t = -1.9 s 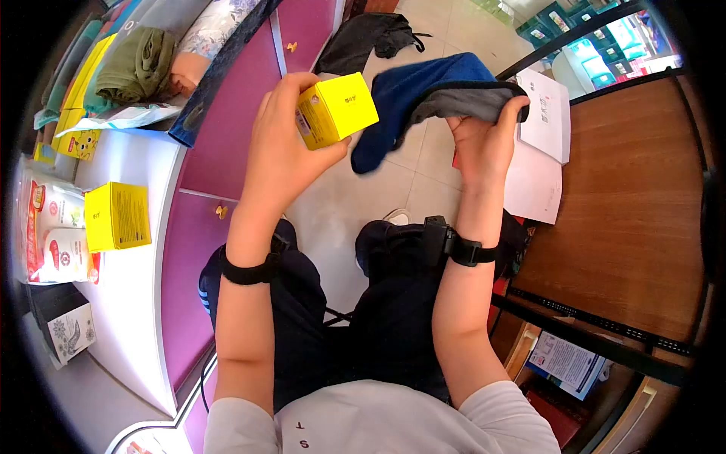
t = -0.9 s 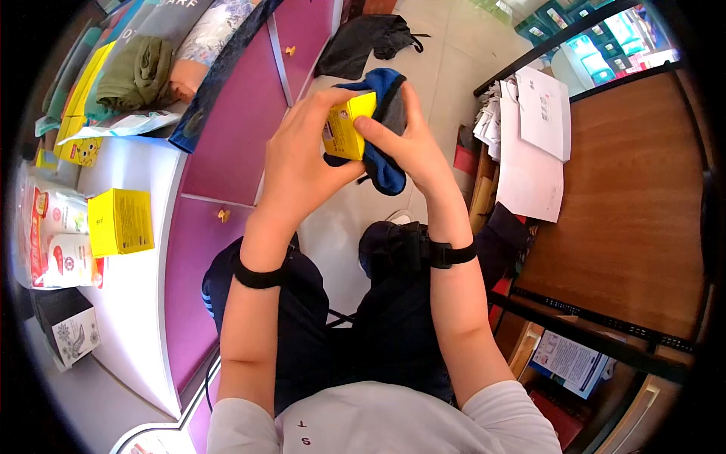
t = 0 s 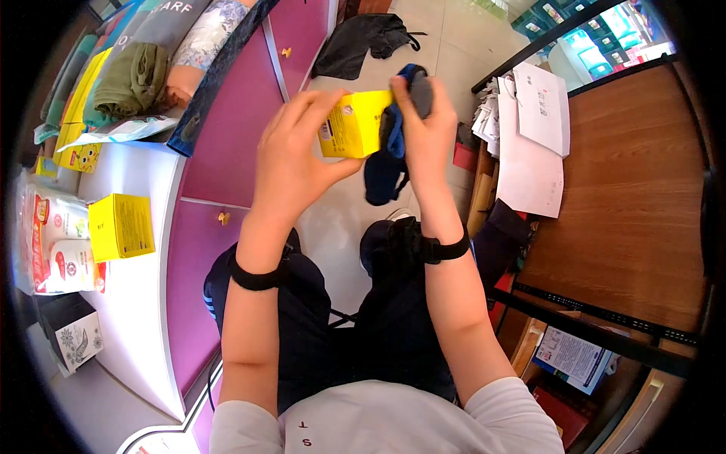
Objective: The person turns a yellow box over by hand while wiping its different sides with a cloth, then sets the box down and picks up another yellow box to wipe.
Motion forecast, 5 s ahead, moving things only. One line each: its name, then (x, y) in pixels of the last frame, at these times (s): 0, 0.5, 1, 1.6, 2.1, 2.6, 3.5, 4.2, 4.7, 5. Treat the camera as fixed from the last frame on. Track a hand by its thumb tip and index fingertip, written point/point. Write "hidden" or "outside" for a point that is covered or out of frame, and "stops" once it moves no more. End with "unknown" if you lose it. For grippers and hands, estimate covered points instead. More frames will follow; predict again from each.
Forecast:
yellow cartoon box: (355, 124) (343, 135) (365, 146) (367, 137) (345, 107) (346, 103) (338, 97) (352, 133) (369, 105) (370, 112)
blue and gray cloth: (396, 131) (381, 126) (390, 106) (413, 103) (378, 127) (385, 116) (399, 119) (390, 105) (422, 121) (398, 147)
left hand: (349, 151)/(343, 93) (343, 161)/(343, 97) (369, 170)/(361, 108) (361, 169)/(355, 100) (348, 136)/(337, 77) (332, 138)/(322, 73) (337, 128)/(303, 79) (354, 150)/(351, 98) (366, 143)/(330, 79) (367, 151)/(334, 82)
right hand: (392, 78)/(409, 86) (372, 158)/(369, 99) (379, 89)/(381, 99) (401, 82)/(417, 88) (377, 96)/(369, 83) (358, 111)/(365, 75) (441, 69)/(418, 81) (363, 95)/(378, 76) (485, 74)/(434, 73) (443, 77)/(370, 76)

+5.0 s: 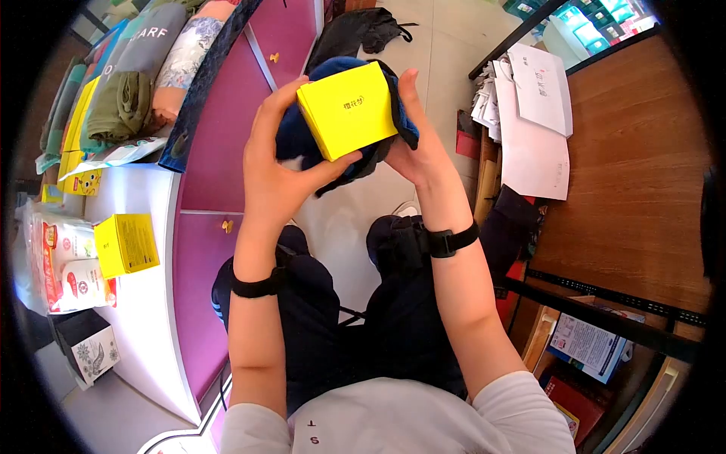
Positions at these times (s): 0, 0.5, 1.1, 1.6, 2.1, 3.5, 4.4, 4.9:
yellow cartoon box: (346, 110) (341, 132) (338, 102) (334, 108) (323, 105) (348, 133) (355, 127) (341, 126)
blue and gray cloth: (380, 142) (380, 101) (404, 108) (370, 128) (368, 99) (384, 107) (400, 114) (370, 105)
left hand: (349, 150)/(306, 85) (343, 157)/(322, 101) (339, 137)/(300, 88) (340, 140)/(312, 81) (330, 134)/(302, 101) (339, 161)/(336, 98) (336, 155)/(338, 97) (329, 154)/(345, 102)
right hand: (416, 65)/(347, 73) (356, 83)/(358, 89) (441, 60)/(408, 66) (378, 73)/(349, 76) (344, 87)/(346, 80) (365, 79)/(370, 100) (386, 71)/(393, 88) (366, 83)/(353, 86)

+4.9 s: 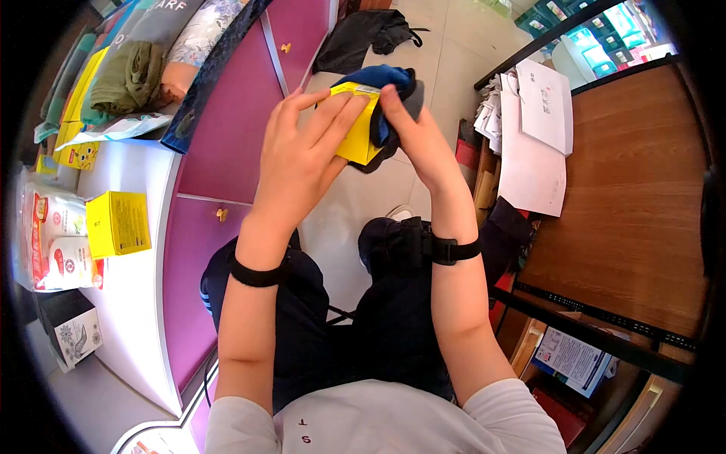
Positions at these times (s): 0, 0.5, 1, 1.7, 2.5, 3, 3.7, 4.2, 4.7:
yellow cartoon box: (355, 123) (362, 101) (344, 98) (337, 97) (345, 105) (364, 116) (368, 105) (352, 99) (350, 107)
blue and gray cloth: (387, 104) (391, 126) (387, 111) (386, 117) (379, 129) (406, 110) (411, 108) (408, 100) (406, 109)
left hand: (338, 149)/(363, 99) (365, 135)/(352, 55) (347, 116)/(308, 80) (341, 119)/(298, 81) (337, 142)/(331, 79) (352, 149)/(351, 94) (353, 151)/(375, 98) (350, 139)/(322, 93) (340, 141)/(323, 83)
right hand: (386, 82)/(370, 84) (404, 70)/(377, 69) (376, 80)/(370, 72) (379, 90)/(387, 90) (356, 130)/(359, 98) (385, 83)/(387, 94) (393, 86)/(379, 73) (378, 88)/(375, 72) (384, 89)/(389, 97)

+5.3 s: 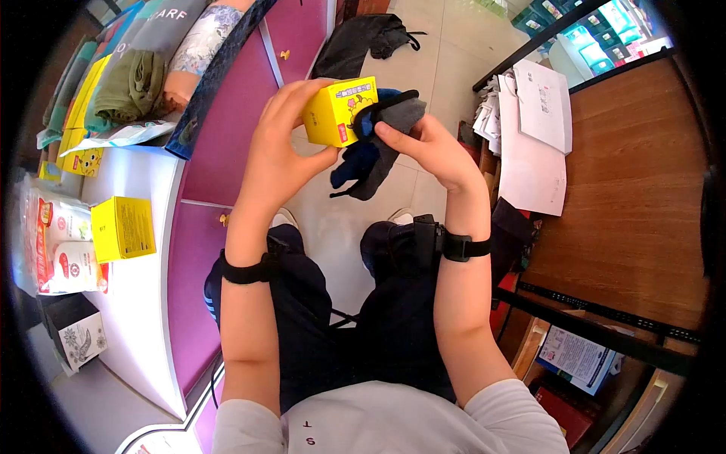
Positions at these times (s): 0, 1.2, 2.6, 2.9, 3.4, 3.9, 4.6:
yellow cartoon box: (340, 111) (348, 119) (348, 115) (350, 117) (355, 118) (347, 101) (334, 94)
blue and gray cloth: (379, 134) (397, 109) (386, 114) (390, 113) (400, 118) (396, 118) (397, 112)
left hand: (327, 139)/(326, 80) (344, 149)/(343, 83) (342, 147)/(339, 90) (345, 149)/(343, 93) (347, 151)/(338, 91) (343, 146)/(317, 69) (333, 121)/(296, 82)
right hand: (375, 128)/(372, 124) (369, 88)/(365, 86) (357, 108)/(357, 92) (352, 104)/(357, 91) (388, 81)/(388, 95) (371, 99)/(359, 82) (374, 99)/(379, 93)

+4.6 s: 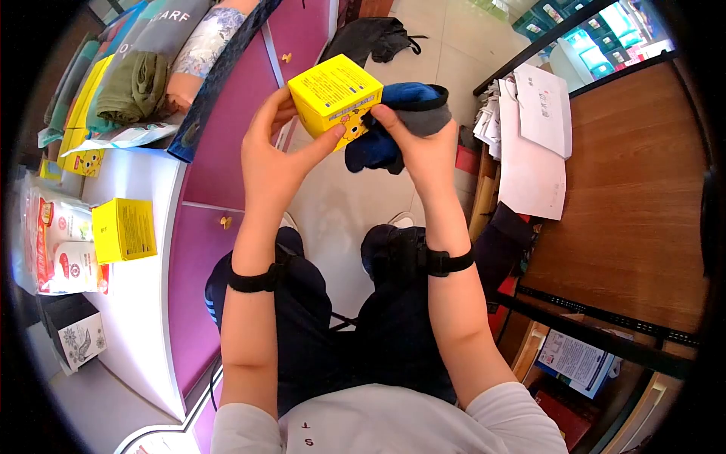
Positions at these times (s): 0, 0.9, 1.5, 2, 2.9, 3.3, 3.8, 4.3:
yellow cartoon box: (336, 99) (357, 134) (349, 112) (340, 121) (344, 139) (331, 139) (324, 133) (341, 142)
blue and gray cloth: (398, 118) (388, 144) (386, 144) (387, 144) (402, 117) (381, 120) (375, 121) (402, 119)
left hand: (335, 126)/(298, 87) (354, 157)/(353, 103) (334, 147)/(321, 85) (337, 144)/(321, 89) (346, 150)/(325, 109) (324, 127)/(312, 110) (320, 119)/(311, 104) (348, 154)/(327, 110)
right hand: (375, 104)/(381, 98) (373, 100)/(366, 110) (373, 128)/(367, 94) (379, 106)/(380, 102) (368, 107)/(376, 108) (353, 120)/(354, 102) (342, 124)/(342, 103) (362, 108)/(371, 111)

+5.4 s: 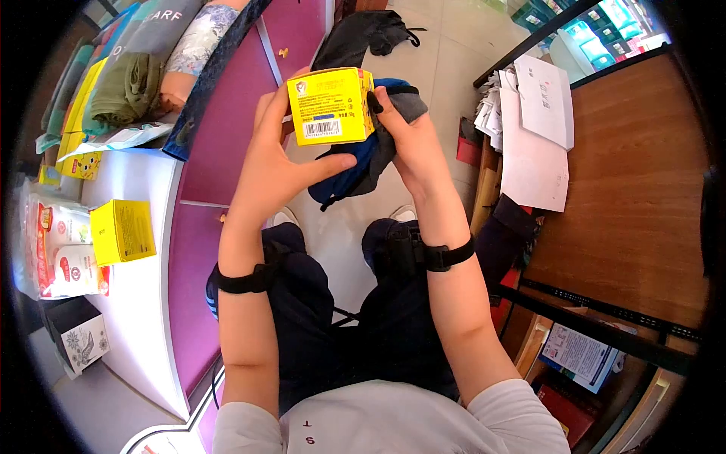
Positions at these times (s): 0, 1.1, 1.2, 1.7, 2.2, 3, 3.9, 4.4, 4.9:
yellow cartoon box: (331, 107) (339, 126) (345, 128) (347, 115) (344, 115) (299, 107) (330, 95) (333, 108) (335, 99)
blue and gray cloth: (377, 138) (383, 110) (390, 110) (403, 109) (388, 124) (367, 103) (380, 94) (401, 105) (394, 111)
left hand: (344, 154)/(314, 77) (331, 144)/(326, 91) (335, 146)/(330, 94) (352, 143)/(318, 86) (349, 140)/(317, 83) (304, 103)/(288, 95) (280, 88)/(305, 96) (304, 104)/(323, 108) (310, 108)/(323, 100)
right hand: (380, 88)/(367, 92) (356, 93)/(357, 85) (365, 89)/(365, 88) (386, 82)/(382, 81) (371, 94)/(356, 98) (333, 114)/(339, 88) (326, 138)/(356, 64) (374, 100)/(390, 89) (378, 94)/(367, 75)

